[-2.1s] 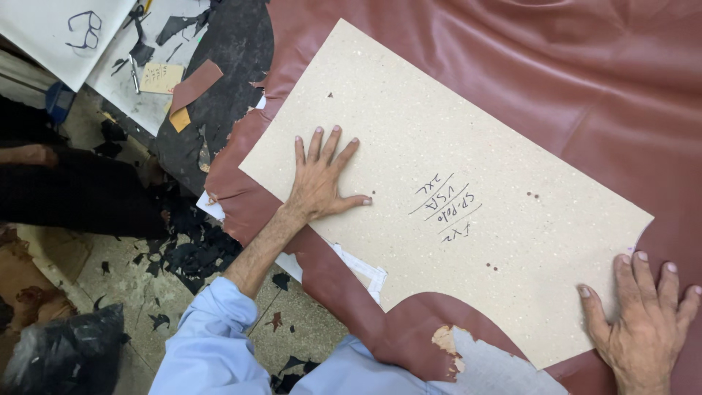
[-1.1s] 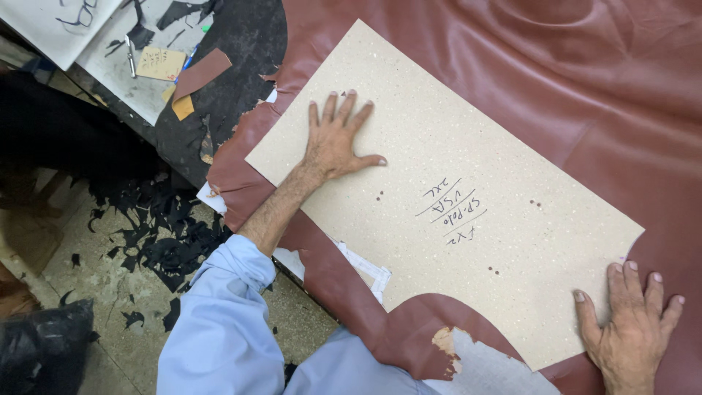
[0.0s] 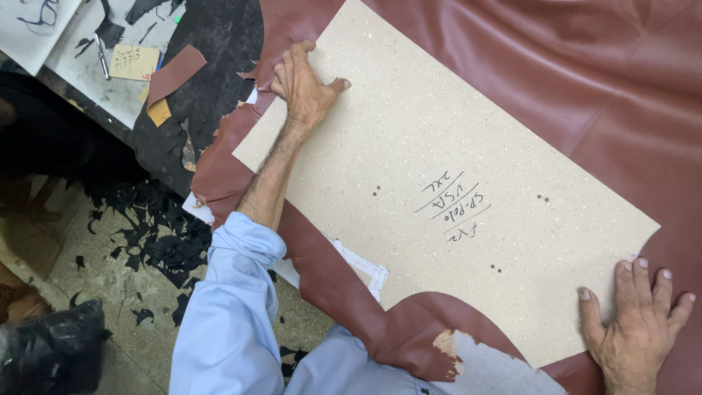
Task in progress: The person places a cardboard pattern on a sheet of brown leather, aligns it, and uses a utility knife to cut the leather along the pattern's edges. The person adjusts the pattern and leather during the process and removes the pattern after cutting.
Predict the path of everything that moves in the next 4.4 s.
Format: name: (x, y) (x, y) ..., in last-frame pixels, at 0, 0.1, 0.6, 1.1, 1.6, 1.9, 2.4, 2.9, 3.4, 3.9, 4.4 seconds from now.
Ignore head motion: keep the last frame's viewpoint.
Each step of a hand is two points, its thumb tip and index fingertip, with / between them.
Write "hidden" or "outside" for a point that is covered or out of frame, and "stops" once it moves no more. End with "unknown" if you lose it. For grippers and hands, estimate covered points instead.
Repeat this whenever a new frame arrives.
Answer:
beige cardboard pattern: (434, 181) (435, 180) (438, 175) (444, 171) (460, 167) (449, 172) (503, 163) (485, 182) (505, 182) stops
large brown leather sheet: (576, 132) (576, 132) (576, 132) (576, 132) (576, 132) (576, 132) (576, 132) (576, 132) (549, 82) (537, 78) (536, 76)
left hand: (349, 82)/(310, 38) (351, 80)/(311, 34) (357, 71)/(318, 27) (339, 156)/(296, 118) (304, 144)/(276, 114) (274, 136)/(260, 121) (386, 255)/(376, 240) (274, 136)/(254, 112) (289, 112)/(280, 95) (277, 98)/(265, 109) (278, 105)/(271, 94)
right hand: (589, 296)/(624, 277) (587, 295)/(624, 276) (590, 289)/(629, 273) (603, 276)/(641, 256) (559, 280)/(618, 257) (554, 284)/(634, 260) (568, 289)/(651, 264) (562, 297)/(644, 274) (569, 296)/(644, 269) (573, 301)/(642, 273) (570, 302)/(637, 284)

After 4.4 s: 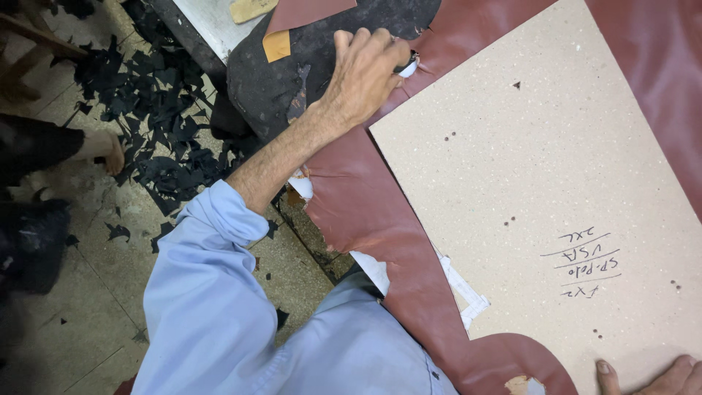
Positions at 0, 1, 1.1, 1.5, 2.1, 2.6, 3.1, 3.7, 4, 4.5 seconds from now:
beige cardboard pattern: (574, 228) (525, 211) (521, 210) (516, 203) (515, 194) (515, 194) (534, 213) (559, 233) (530, 216) (565, 235)
large brown leather sheet: (680, 143) outside stops
left hand: (401, 78)/(401, 63) (387, 157)/(388, 105) (384, 163)/(382, 106) (379, 168)/(373, 98) (375, 163)/(368, 89) (386, 179)/(402, 108) (375, 176)/(396, 104) (366, 179)/(387, 107) (364, 182)/(385, 111) (373, 185)/(396, 114)
right hand: (600, 357)/(675, 362) (606, 364)/(661, 362) (609, 363)/(661, 363) outside outside (556, 389)/outside outside outside outside (611, 355)/(680, 359)

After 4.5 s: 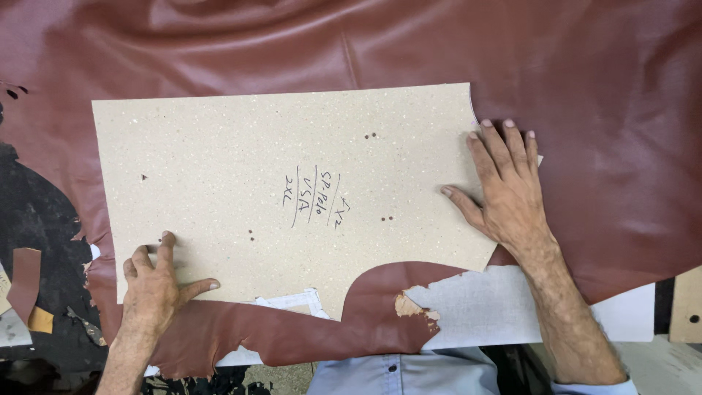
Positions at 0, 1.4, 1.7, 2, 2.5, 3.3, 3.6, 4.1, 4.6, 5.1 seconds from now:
left hand: (217, 287)/(172, 237) (207, 295)/(158, 246) (204, 296)/(155, 246) (205, 294)/(156, 244) (223, 277)/(171, 232) (299, 298)/(233, 284) (308, 320)/(243, 300) (267, 236)/(202, 211) (309, 189)/(261, 146) (293, 108)/(252, 49)
right hand: (449, 191)/(474, 141) (488, 277)/(519, 182) (488, 274)/(519, 179) (488, 275)/(517, 179) (501, 259)/(536, 169) (524, 245)/(539, 237) (522, 244)/(549, 224) unknown

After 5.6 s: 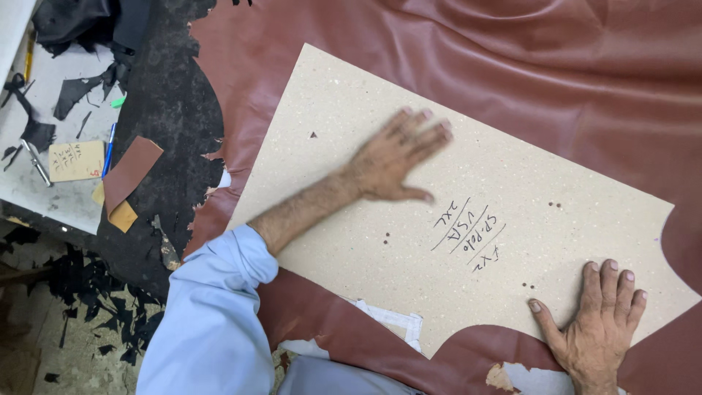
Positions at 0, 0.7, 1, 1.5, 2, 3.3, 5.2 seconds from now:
large brown leather sheet: (554, 134) (554, 134) (554, 134) (554, 134) (554, 134) (656, 170) (326, 353)
left hand: (429, 196)/(442, 126) (434, 114)/(433, 46) (438, 152)/(439, 86) (426, 265)/(439, 201) (343, 259)/(334, 194) (462, 289)/(448, 234) outside/(400, 378)
right hand: (534, 305)/(595, 268) (527, 302)/(591, 265) (522, 301)/(587, 265) (524, 299)/(586, 262) (544, 311)/(598, 285) (697, 340)/outside unknown

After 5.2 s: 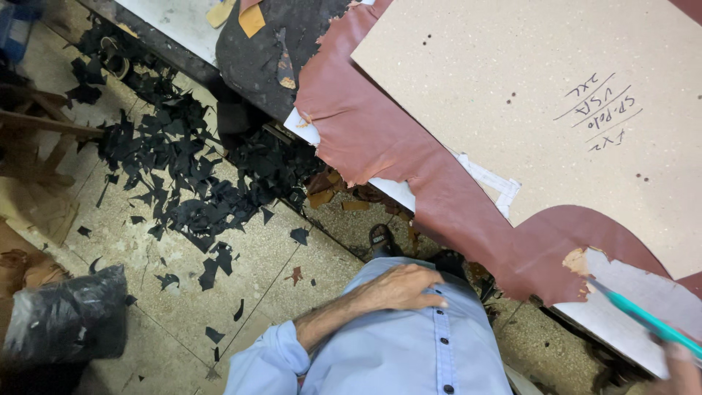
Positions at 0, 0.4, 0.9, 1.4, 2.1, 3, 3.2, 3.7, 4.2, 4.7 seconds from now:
teal utility knife: hidden (505, 233) (515, 223) (507, 216) (370, 84) (444, 156) (445, 164) (484, 216) (538, 289) (506, 292)
left hand: (446, 306)/(441, 280) (496, 233)/(505, 222) (496, 223)/(495, 209) (387, 83)/(399, 71) (383, 92)/(452, 73) (376, 82)/(431, 78) (388, 104)/(433, 93) (458, 188)/(515, 207) (456, 179)/(511, 202) (467, 214)/(508, 201)

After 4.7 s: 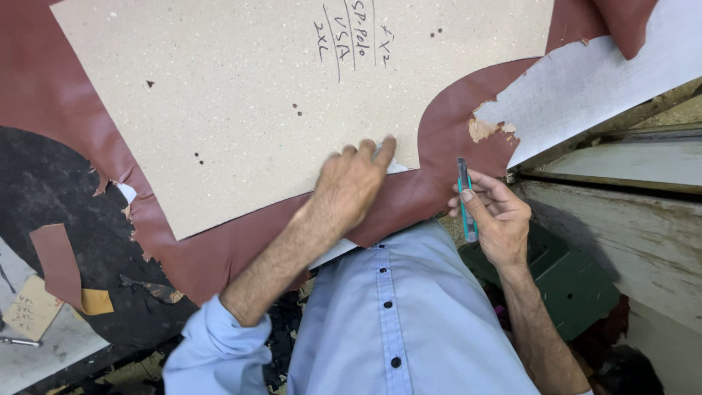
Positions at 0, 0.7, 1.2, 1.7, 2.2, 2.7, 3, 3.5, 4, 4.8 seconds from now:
teal utility knife: (466, 200) (396, 157) (389, 157) (382, 155) (323, 134) (328, 130) (325, 135) (318, 161) (350, 208) (345, 215)
small clear knife end cap: (471, 236) (410, 205) (397, 209) (396, 208) (355, 185) (363, 180) (361, 183) (413, 169) (406, 178) (403, 186)
left hand: (380, 183)/(388, 142) (402, 178)/(410, 175) (388, 179)/(406, 179) (382, 176)/(401, 175) (323, 146)/(347, 145) (336, 157)/(363, 157) (328, 159)/(352, 157) (314, 187)/(339, 174) (345, 233)/(364, 223) (340, 227)/(361, 229)
right hand: (465, 194)/(466, 173) (412, 205)/(407, 181) (399, 215)/(393, 194) (400, 215)/(394, 193) (368, 203)/(375, 216) (355, 180)/(359, 182) (358, 186)/(358, 188) (419, 177)/(411, 169) (409, 188)/(397, 178) (401, 194)/(399, 171)

